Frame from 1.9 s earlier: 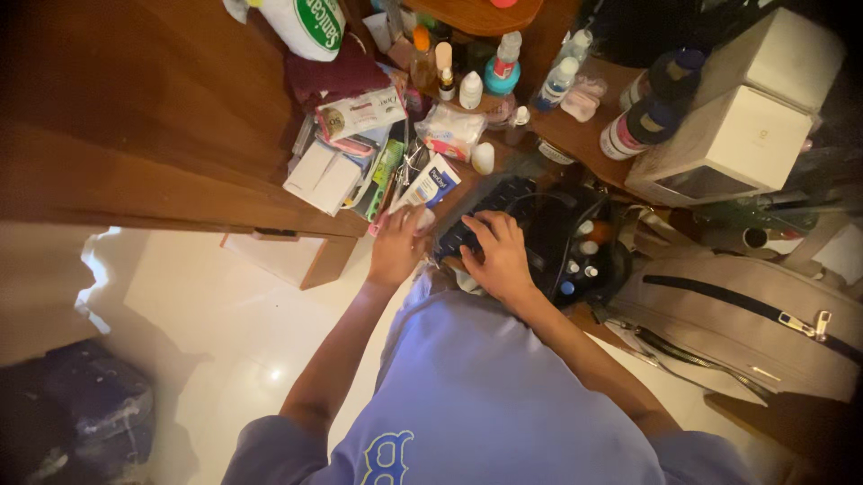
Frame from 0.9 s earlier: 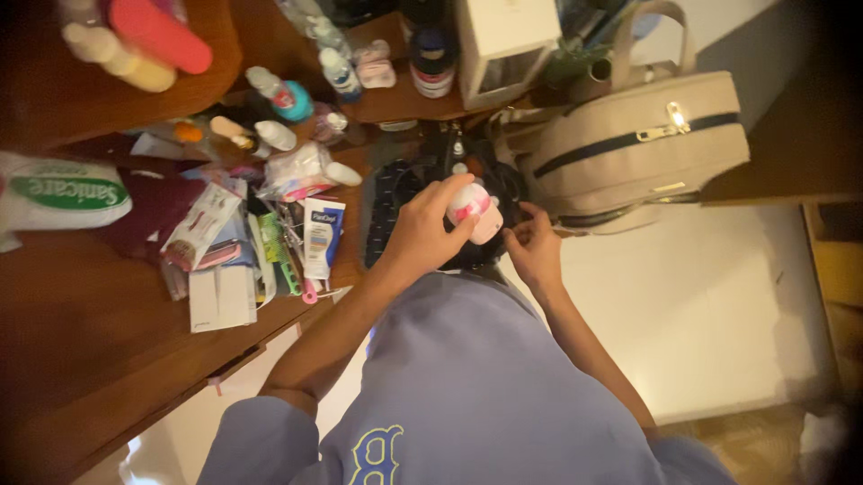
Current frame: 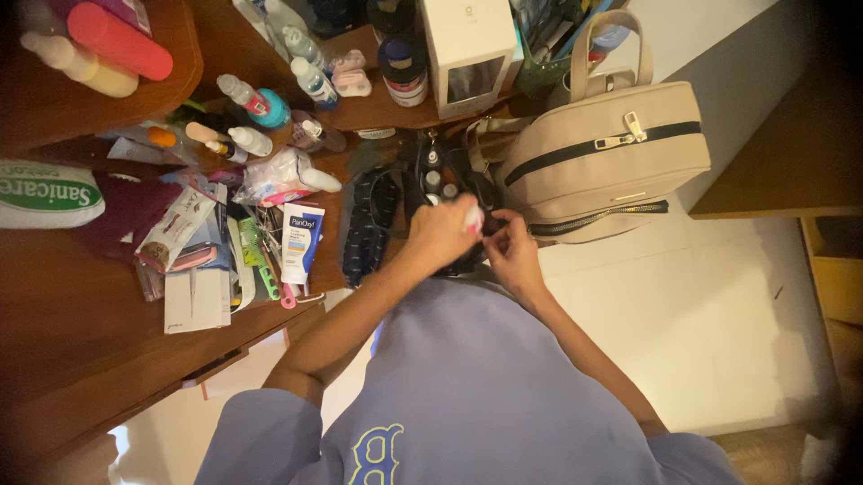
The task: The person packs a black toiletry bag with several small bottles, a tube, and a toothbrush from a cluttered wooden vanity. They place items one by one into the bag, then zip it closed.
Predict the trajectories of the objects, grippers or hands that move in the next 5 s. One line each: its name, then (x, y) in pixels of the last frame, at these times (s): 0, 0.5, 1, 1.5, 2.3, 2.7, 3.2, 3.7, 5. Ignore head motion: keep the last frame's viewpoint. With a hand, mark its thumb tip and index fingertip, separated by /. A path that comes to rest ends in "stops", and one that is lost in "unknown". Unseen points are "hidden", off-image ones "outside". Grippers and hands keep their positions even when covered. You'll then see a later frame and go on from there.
black toiletry bag: (448, 195) (450, 194) (450, 196) (441, 200) (435, 208) (430, 200) (434, 205) (431, 205) (438, 202)
white bottle with yellow label: (320, 179) (320, 179) (320, 179) (320, 179) (320, 179) (320, 179) (327, 187) (334, 194) (394, 200)
left hand: (481, 235)/(470, 213) (467, 249)/(471, 243) (457, 257)/(458, 254) (436, 256)/(438, 250) (434, 269)/(431, 259) (432, 264)/(429, 256) (335, 197)/(333, 173) (335, 199)/(323, 183) (361, 197)/(353, 179)
right hand: (487, 241)/(497, 216) (487, 241)/(490, 220) (477, 239)/(476, 226) (472, 262)/(463, 243) (458, 258)/(453, 248) (439, 252)/(436, 238) (445, 243)/(440, 228) (446, 254)/(444, 241) (449, 265)/(426, 246)

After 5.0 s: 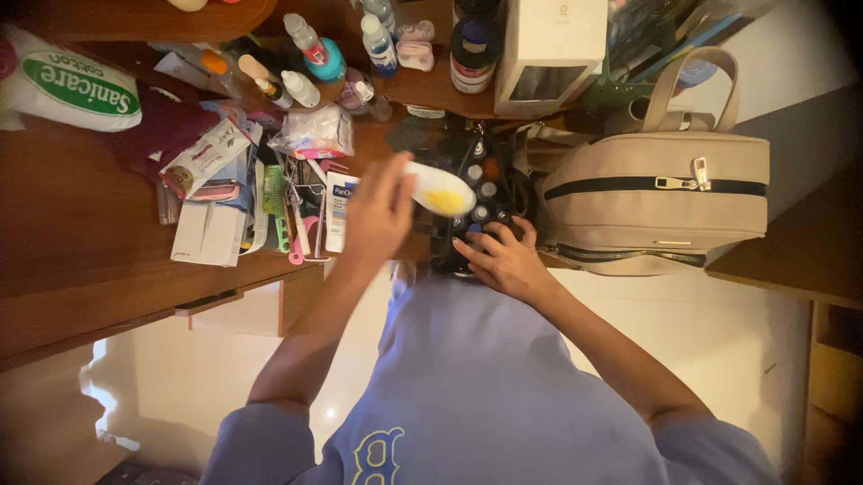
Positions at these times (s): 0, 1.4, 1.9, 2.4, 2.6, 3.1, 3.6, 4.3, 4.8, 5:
black toiletry bag: (479, 202) (480, 201) (480, 202) (470, 211) (469, 208) (469, 205) (471, 202) (461, 199) stops
left hand: (410, 181)/(406, 160) (466, 233)/(463, 232) (463, 237)/(457, 240) (450, 226)/(426, 200) (453, 219)/(444, 213) (459, 221)/(451, 218) (468, 220)/(458, 219) (304, 144)/(288, 130) (296, 126)/(281, 105) (296, 127)/(281, 103)
right hand: (472, 266)/(456, 242) (476, 264)/(473, 254) (474, 268)/(473, 253) (493, 224)/(517, 185) (492, 223)/(501, 188) (487, 224)/(490, 188) (487, 220)/(490, 184) (354, 162)/(357, 120) (302, 119)/(306, 79) (305, 118)/(307, 83)

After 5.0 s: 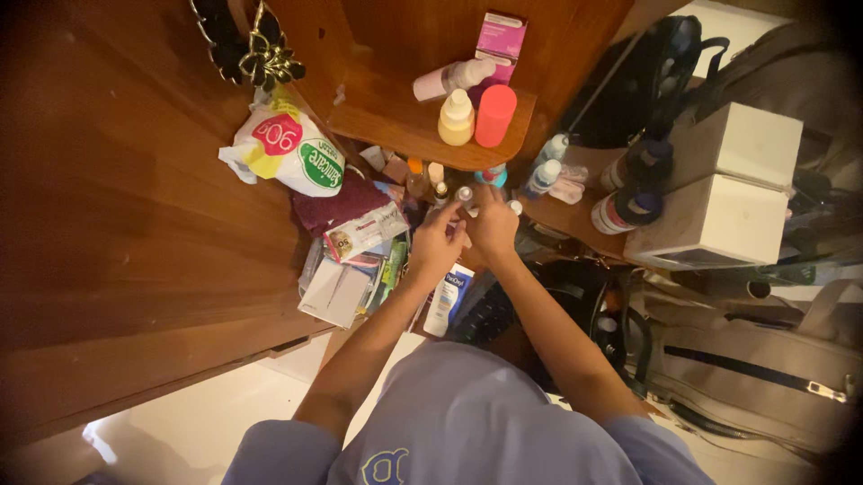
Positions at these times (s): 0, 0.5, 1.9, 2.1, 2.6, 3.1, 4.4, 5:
black toiletry bag: (580, 321) (580, 321) (604, 335) (604, 334) (600, 330) (600, 332) (591, 320) (591, 320)
small white bottle: (464, 198) (532, 262) (648, 328) (645, 330) hidden hidden hidden hidden
left hand: (463, 222)/(459, 199) (533, 269)/(532, 245) (635, 330)/(633, 313) (637, 332)/(635, 316) (621, 332)/(618, 324) (614, 327)/(612, 322) (544, 295)/(544, 277) (422, 210)/(419, 190)
right hand: (460, 209)/(475, 183) (522, 276)/(538, 250) (643, 337)/(663, 322) (642, 339)/(664, 326) (634, 340)/(647, 327) (636, 344)/(647, 329) (543, 301)/(556, 275) (435, 207)/(454, 196)

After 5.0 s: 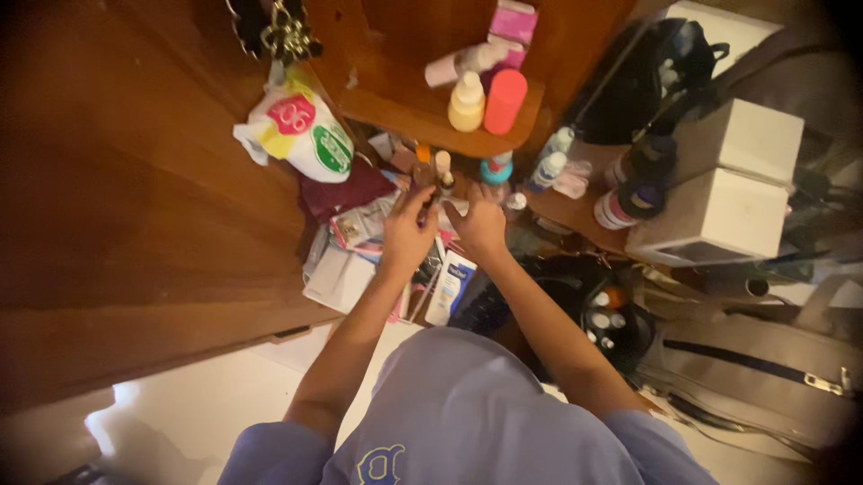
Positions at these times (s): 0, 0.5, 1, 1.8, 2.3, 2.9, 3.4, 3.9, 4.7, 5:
black toiletry bag: (593, 321) (593, 321) (593, 321) (600, 329) (602, 328) (598, 326) (598, 326) (594, 323) (578, 317) (569, 315)
dark dropper bottle with gold collar: (446, 182) (455, 197) (543, 266) (617, 337) (619, 329) hidden hidden hidden hidden hidden
left hand: (434, 206)/(431, 187) (454, 209)/(447, 184) (554, 277)/(552, 259) (631, 344)/(638, 336) (634, 345)/(639, 330) (616, 350)/(628, 345) (614, 353)/(622, 354) (622, 340)/(621, 320) (600, 248)/(586, 249) (594, 255)/(584, 255)
right hand: (445, 205)/(463, 194) (450, 205)/(466, 190) (566, 293)/(581, 274) (636, 357)/(642, 336) (629, 360)/(640, 332) (626, 361)/(640, 332) (626, 364)/(640, 329) (628, 344)/(647, 325) (641, 299)/(643, 286) (629, 293)/(632, 277)

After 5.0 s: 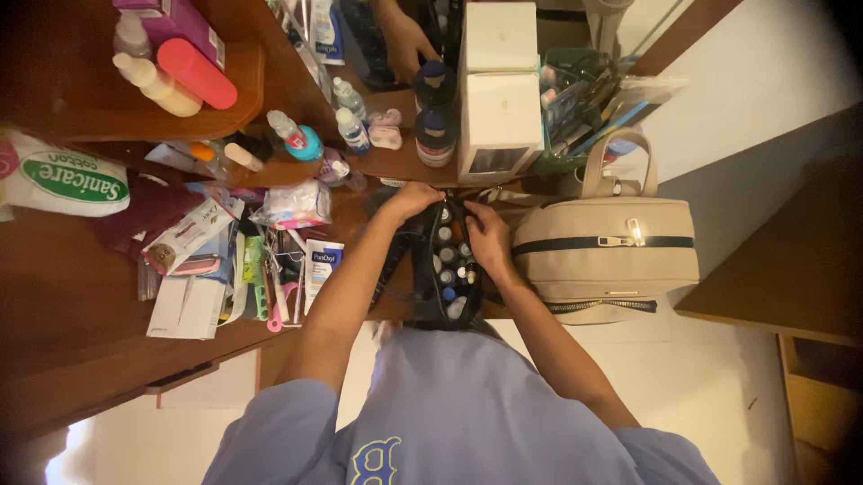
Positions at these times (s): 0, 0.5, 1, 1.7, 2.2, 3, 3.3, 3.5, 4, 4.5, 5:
left hand: (445, 194)/(442, 198) (450, 194)/(446, 199) (434, 190)/(437, 189) (446, 196)/(442, 194) (437, 210)/(438, 205) (440, 214)/(440, 211) (438, 213)/(437, 209) (437, 211)/(434, 201) (424, 216)/(421, 210) (432, 219)/(427, 213) (439, 225)/(443, 216)
right hand: (470, 219)/(469, 202) (467, 219)/(465, 202) (463, 221)/(461, 206) (459, 223)/(464, 208) (458, 215)/(457, 202) (437, 190)/(437, 187) (436, 184)/(438, 183) (438, 183)/(438, 182) (457, 244)/(470, 222) (454, 213)/(454, 203) (427, 190)/(437, 194)

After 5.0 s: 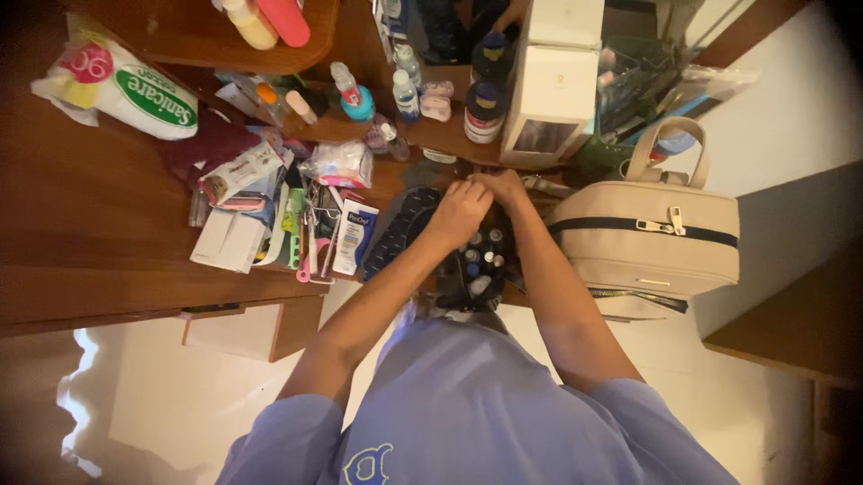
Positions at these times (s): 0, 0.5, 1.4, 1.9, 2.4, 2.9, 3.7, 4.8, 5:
left hand: (481, 204)/(487, 195) (478, 210)/(483, 201) (478, 229)/(480, 219) (481, 226)/(482, 223) (478, 240)/(480, 234) (476, 247)/(465, 241) (477, 258)/(467, 261) (488, 243)/(494, 231) (487, 237)/(495, 225)
right hand: (471, 174)/(480, 181) (473, 170)/(477, 167) (475, 165)/(482, 167) (477, 196)/(492, 185) (477, 188)/(487, 177) (489, 211)/(501, 199) (485, 257)/(495, 261) (497, 253)/(499, 259) (505, 238)/(506, 233)

